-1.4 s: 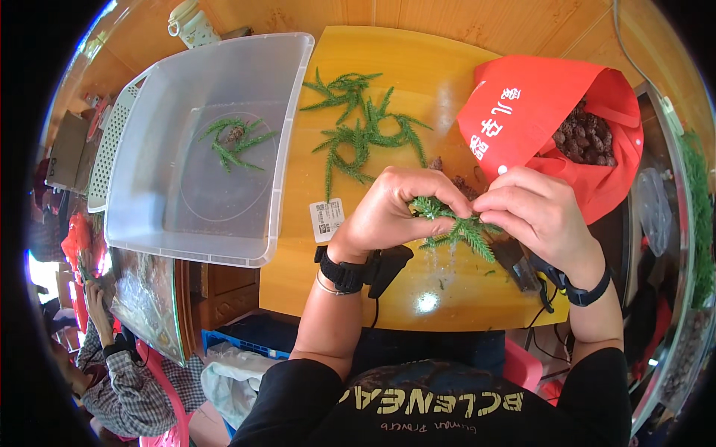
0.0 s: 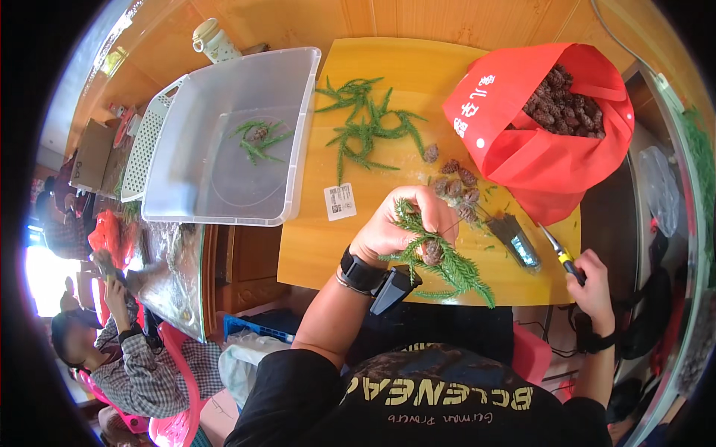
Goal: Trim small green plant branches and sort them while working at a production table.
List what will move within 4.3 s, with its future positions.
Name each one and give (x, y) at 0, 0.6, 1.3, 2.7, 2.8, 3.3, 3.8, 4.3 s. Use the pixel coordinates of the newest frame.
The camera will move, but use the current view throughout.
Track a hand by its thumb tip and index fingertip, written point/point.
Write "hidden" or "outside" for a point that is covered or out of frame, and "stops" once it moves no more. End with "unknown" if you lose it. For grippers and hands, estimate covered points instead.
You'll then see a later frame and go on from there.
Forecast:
green pine sprig with pine cone: (436, 255) (454, 272) (457, 267) (446, 228) (451, 235) (473, 272) stops
yellow and black pliers: (564, 256) (521, 264) (517, 255) (551, 239) (545, 242) (544, 240) (542, 238) (539, 234)
left hand: (425, 251)/(423, 225) (449, 267)/(447, 241) (451, 260)/(447, 239) (433, 230)/(430, 209) (437, 236)/(432, 211) (466, 273)/(466, 251) (469, 275)/(470, 257) (465, 278)/(462, 257)
right hand: (569, 275)/(575, 270) (529, 292)/(535, 276) (524, 283)/(546, 272) (560, 260)/(573, 261) (554, 259)/(567, 258) (505, 268)/(511, 236) (481, 263)/(499, 254) (502, 262)/(501, 241)

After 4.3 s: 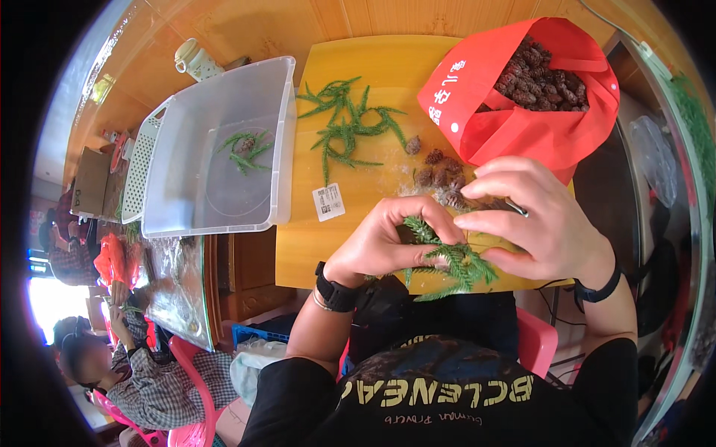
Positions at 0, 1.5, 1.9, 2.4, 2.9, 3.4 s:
green pine sprig with pine cone: (453, 257) (469, 236) (458, 277) (470, 243) (458, 277) (458, 259)
left hand: (451, 262)/(446, 241) (453, 244)/(463, 238) (456, 277)/(455, 253) (457, 252)/(463, 248) (458, 275)/(458, 254) (457, 268)/(454, 249)
right hand: (487, 243)/(480, 220) (500, 228)/(502, 215) (496, 249)/(496, 230) (505, 245)/(506, 221) (501, 246)/(504, 232) (505, 244)/(492, 223)

